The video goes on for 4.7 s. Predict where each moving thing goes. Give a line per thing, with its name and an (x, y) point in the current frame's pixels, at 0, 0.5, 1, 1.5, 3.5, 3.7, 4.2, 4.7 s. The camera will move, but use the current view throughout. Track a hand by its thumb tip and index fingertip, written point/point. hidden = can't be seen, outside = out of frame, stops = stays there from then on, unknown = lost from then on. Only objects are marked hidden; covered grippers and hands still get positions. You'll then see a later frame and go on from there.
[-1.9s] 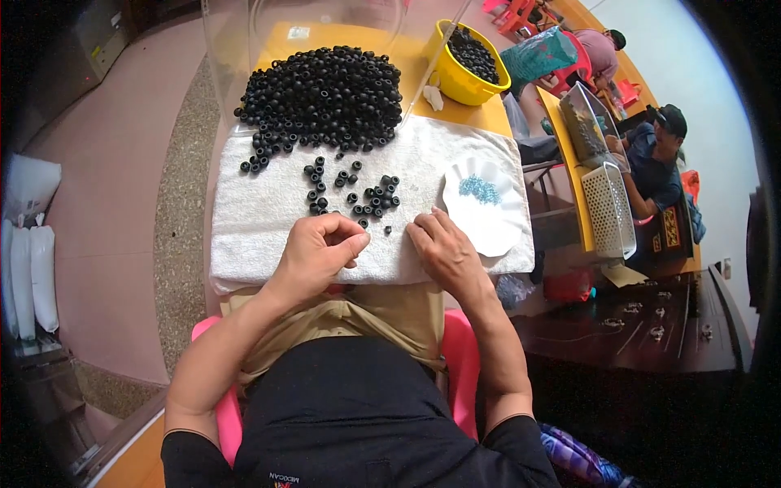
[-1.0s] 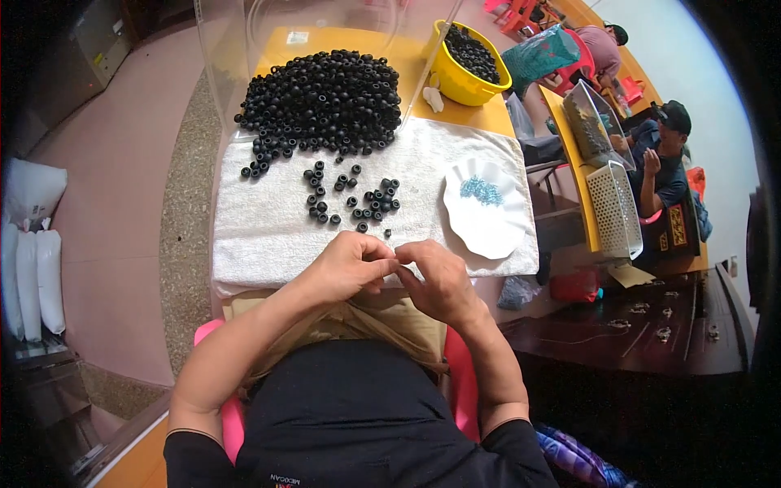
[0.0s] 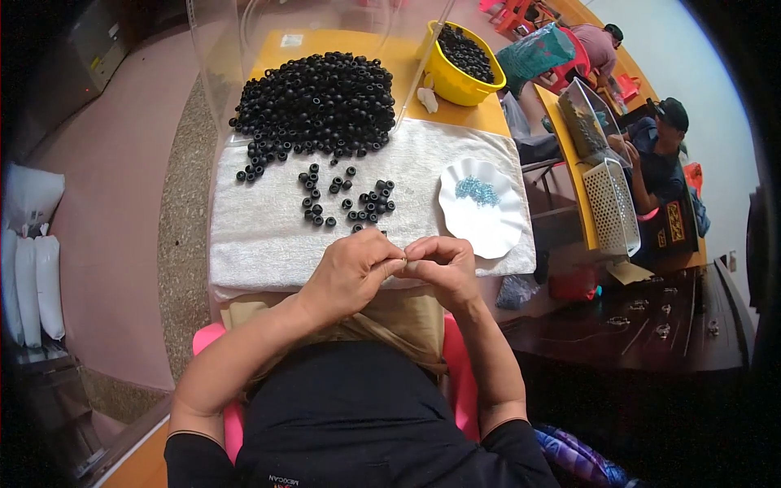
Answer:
left hand: (398, 264)/(399, 258) (398, 262)/(398, 257) (393, 256)/(392, 253) (391, 253)/(389, 249) (403, 258)/(402, 264) (399, 258)/(398, 265) (401, 250)/(399, 258) (393, 243)/(390, 238)
right hand: (410, 267)/(407, 261) (412, 266)/(415, 262) (404, 262)/(400, 252) (404, 260)/(403, 249) (411, 261)/(416, 258) (413, 260)/(412, 260) (408, 258)/(407, 252) (424, 217)/(423, 214)

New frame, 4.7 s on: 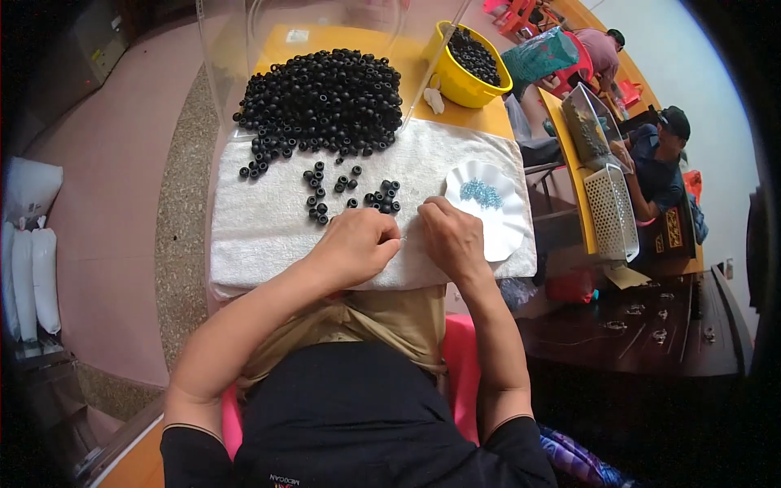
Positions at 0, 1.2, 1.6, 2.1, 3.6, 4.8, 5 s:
left hand: (398, 244)/(394, 239) (396, 227)/(394, 217) (350, 233)/(349, 222) (343, 239)/(343, 228) (368, 278)/(368, 265) stops
right hand: (428, 218)/(427, 215) (460, 250)/(460, 243) (409, 250)/(407, 242) (401, 246)/(389, 235) (371, 290)/(379, 275) (411, 247)/(411, 241) (411, 249)/(409, 244)

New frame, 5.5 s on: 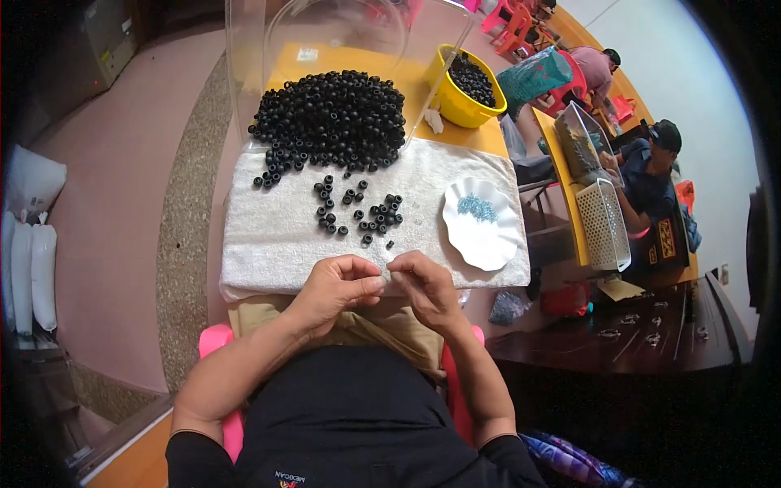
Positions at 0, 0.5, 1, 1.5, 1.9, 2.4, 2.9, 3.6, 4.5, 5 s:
small black bead: (389, 245) (389, 245) (389, 245) (389, 245) (389, 245) (389, 247) hidden hidden hidden (391, 264)
left hand: (379, 280)/(379, 274) (381, 281)/(381, 277) (381, 280)/(381, 275) (379, 277)/(379, 274) (374, 268)/(372, 266) (370, 262)/(368, 260) (370, 262)/(368, 260) (370, 263)/(367, 260) (370, 263)/(367, 260) (372, 266)/(376, 260)
right hand: (397, 277)/(392, 267) (392, 278)/(390, 273) (394, 281)/(391, 275) (390, 282)/(387, 275) (388, 285)/(383, 275) (397, 250)/(397, 244) (388, 252)/(387, 246) (401, 265)/(389, 252) (395, 265)/(392, 256) (397, 267)/(393, 260)

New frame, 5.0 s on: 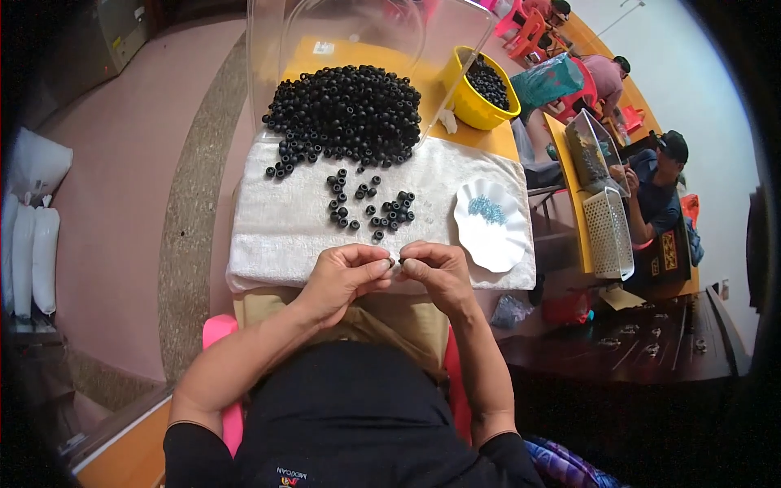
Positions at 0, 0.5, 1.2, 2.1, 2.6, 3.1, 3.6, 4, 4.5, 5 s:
small black bead: (400, 261) (395, 269) (393, 263) (388, 258) (395, 262) (401, 265) (408, 268) (440, 260) (479, 203) hidden
left hand: (382, 262)/(386, 257) (389, 271)/(387, 266) (388, 269)/(386, 264) (383, 264)/(376, 257) (386, 271)/(378, 266) (386, 268)/(379, 266) (386, 269)/(380, 271) (389, 280)/(383, 279) (389, 286)/(383, 285) (382, 282)/(377, 280)
right hand: (406, 265)/(403, 257) (400, 272)/(398, 269) (395, 271)/(394, 265) (387, 273)/(398, 247) (387, 277)/(393, 259) (387, 278)/(391, 257) (401, 277)/(408, 258) (431, 268)/(438, 249) (472, 214)/(478, 197) (505, 121)/(510, 115)

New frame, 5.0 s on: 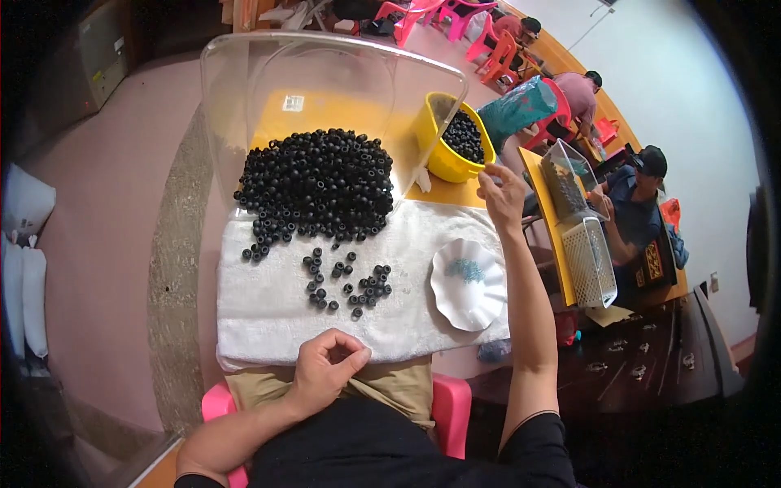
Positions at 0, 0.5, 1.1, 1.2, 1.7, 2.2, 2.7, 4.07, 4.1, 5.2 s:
round black bead: (356, 314) (356, 314) (356, 314) (356, 314) (356, 314) (356, 314) (356, 314) (363, 332) (365, 333) hidden
left hand: (365, 354)/(360, 352) (369, 354)/(364, 351) (348, 329)/(343, 329) (339, 322)/(334, 322) (323, 307)/(318, 305) (322, 304)/(317, 302) (324, 304)/(319, 302) (346, 324)/(342, 319) (349, 327)/(345, 321) (360, 348)/(359, 337)
right hand: (481, 173)/(486, 165) (444, 263)/(444, 257) (416, 291)/(416, 283) (410, 293)/(410, 284) (393, 294)/(389, 280) (393, 295)/(390, 282) (383, 305)/(382, 293) (363, 338)/(361, 325) (364, 338)/(364, 324) (368, 355)/(369, 340)

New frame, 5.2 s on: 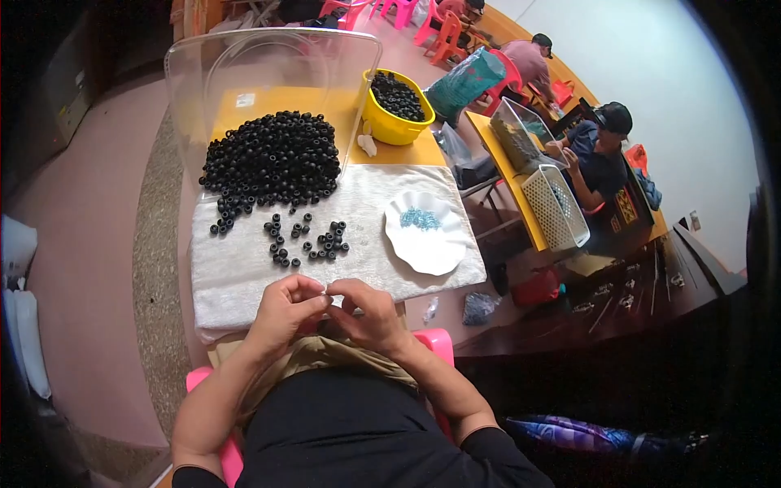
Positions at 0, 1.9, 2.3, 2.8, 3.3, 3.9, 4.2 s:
left hand: (324, 301)/(322, 291) (333, 304)/(330, 299) (335, 304)/(332, 299) (337, 303)/(334, 299) (344, 311)/(344, 303) (347, 317)/(350, 312) (342, 309)/(342, 304)
right hand: (334, 308)/(330, 288) (438, 236)/(435, 230) (433, 243)/(430, 240) (430, 245)/(425, 239) (363, 301)/(360, 296) (359, 317)/(357, 312) (352, 316)/(345, 302)

